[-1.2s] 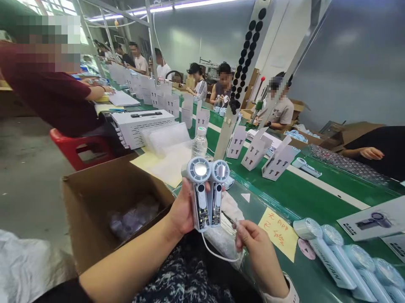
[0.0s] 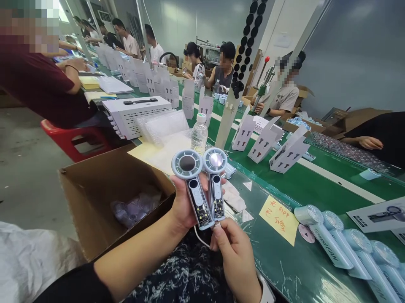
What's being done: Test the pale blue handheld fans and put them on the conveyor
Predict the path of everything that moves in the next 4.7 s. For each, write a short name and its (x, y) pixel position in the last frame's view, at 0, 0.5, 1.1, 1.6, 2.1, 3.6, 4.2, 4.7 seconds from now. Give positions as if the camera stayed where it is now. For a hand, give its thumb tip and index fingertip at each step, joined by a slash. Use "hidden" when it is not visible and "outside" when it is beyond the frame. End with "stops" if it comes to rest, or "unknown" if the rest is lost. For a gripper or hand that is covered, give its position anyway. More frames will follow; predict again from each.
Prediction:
pale blue handheld fan: (194, 185) (198, 192) (226, 201) (236, 204) (233, 203) (232, 206) (232, 209) (245, 221)
pale blue handheld fan: (216, 180) (218, 183) (253, 206) (258, 222) (257, 220) (252, 224) (256, 227) (261, 236)
white charging cable: (201, 238) (201, 247) hidden hidden hidden (213, 188) stops
left hand: (174, 176)/(204, 192) (175, 184)/(209, 196) (228, 205)/(236, 200) (246, 224)/(243, 207) (242, 224)/(242, 204) (234, 207)/(238, 208) (241, 215)/(235, 207) (244, 227)/(245, 206)
right hand: (214, 225)/(211, 242) (221, 221)/(217, 242) (248, 234)/(249, 209) (261, 233)/(256, 218) (261, 229)/(255, 220) (264, 227)/(251, 227) (271, 225)/(255, 223) (278, 232)/(262, 224)

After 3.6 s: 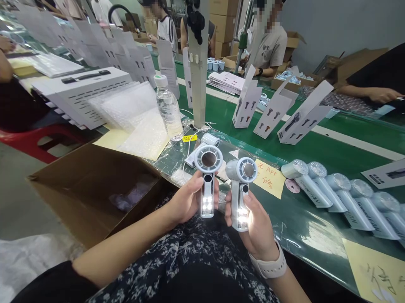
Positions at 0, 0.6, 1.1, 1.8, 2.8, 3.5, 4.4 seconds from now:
pale blue handheld fan: (208, 178) (211, 180) (220, 190) (216, 191) (208, 184) (214, 187) (217, 188)
pale blue handheld fan: (241, 189) (243, 190) (246, 199) (251, 201) (278, 194) (265, 193) (246, 203)
left hand: (208, 178)/(217, 177) (218, 185)/(216, 178) (215, 196)/(221, 175) (217, 195)/(223, 184) (212, 187)/(215, 179) (214, 189)/(218, 179) (211, 194)/(222, 177)
right hand: (243, 191)/(232, 194) (251, 188)/(236, 189) (256, 193)/(240, 188) (261, 191)/(245, 196) (258, 198)/(266, 193) (270, 193)/(256, 184) (256, 199)/(242, 185)

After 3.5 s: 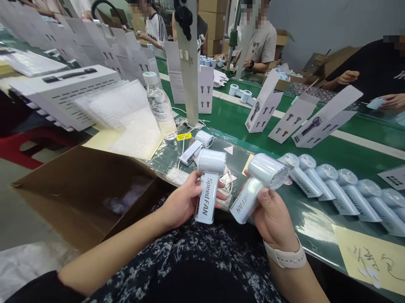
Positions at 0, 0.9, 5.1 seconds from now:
pale blue handheld fan: (258, 185) (240, 196) hidden
right hand: (263, 185)/(249, 178) (249, 191)/(236, 179) unknown

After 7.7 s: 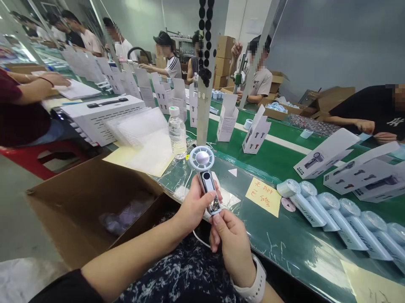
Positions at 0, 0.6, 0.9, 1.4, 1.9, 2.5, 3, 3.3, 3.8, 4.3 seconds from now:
pale blue handheld fan: (206, 177) (225, 207) (225, 213) (225, 215) (226, 216) (229, 212) (234, 214) (244, 219) (251, 229) (254, 233)
white charging cable: (200, 240) (196, 184) stops
left hand: (218, 192)/(212, 178) (233, 227)/(234, 205) (234, 232)/(237, 203) (233, 236)/(235, 210) (235, 236)/(239, 209) (225, 237)/(229, 211) (233, 238)/(233, 209) (223, 223)/(246, 212) (223, 243)/(230, 218) (225, 245)/(220, 227)
right hand: (215, 211)/(212, 229) (227, 215)/(239, 180) (225, 220)/(236, 183) (225, 220)/(235, 185) (226, 221)/(235, 186) (235, 216)/(238, 196) (251, 211)/(246, 196) (278, 210)/(265, 193) (291, 214)/(265, 195) unknown

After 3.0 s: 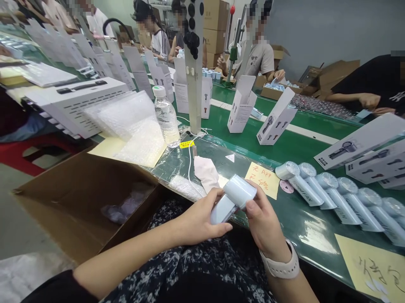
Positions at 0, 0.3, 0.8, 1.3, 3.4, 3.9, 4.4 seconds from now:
pale blue handheld fan: (232, 199) (243, 204) (255, 213) (254, 216) (319, 204) (342, 224) outside
left hand: (230, 225)/(230, 196) (218, 213)/(243, 198) (220, 232)/(226, 207) (221, 234)/(216, 217) unknown
right hand: (248, 198)/(243, 182) (277, 196)/(263, 178) (291, 199)/(263, 180) unknown

